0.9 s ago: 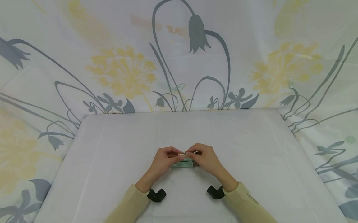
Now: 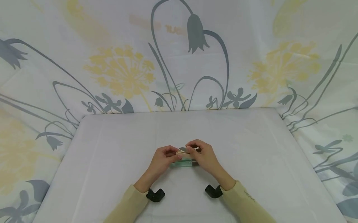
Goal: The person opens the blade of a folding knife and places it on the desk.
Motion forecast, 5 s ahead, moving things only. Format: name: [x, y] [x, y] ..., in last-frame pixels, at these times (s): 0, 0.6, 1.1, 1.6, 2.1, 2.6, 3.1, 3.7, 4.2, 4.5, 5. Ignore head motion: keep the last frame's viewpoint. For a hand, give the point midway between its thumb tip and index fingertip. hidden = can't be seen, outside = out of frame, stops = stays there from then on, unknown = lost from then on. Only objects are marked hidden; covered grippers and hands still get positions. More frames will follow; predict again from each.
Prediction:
peach-handled folding knife: [187, 155] [185, 156] [187, 158] [190, 160] [187, 159] [185, 153] [183, 148] [183, 146] [184, 147] stops
left hand: [183, 154] [182, 154] [183, 153] [181, 152] [177, 151] [172, 148] [169, 145] [168, 143] [169, 145] [171, 147] [172, 148]
right hand: [188, 147] [181, 149] [184, 148] [189, 143] [197, 140] [204, 140] [205, 143] [204, 146] [206, 144] [207, 144] [206, 147]

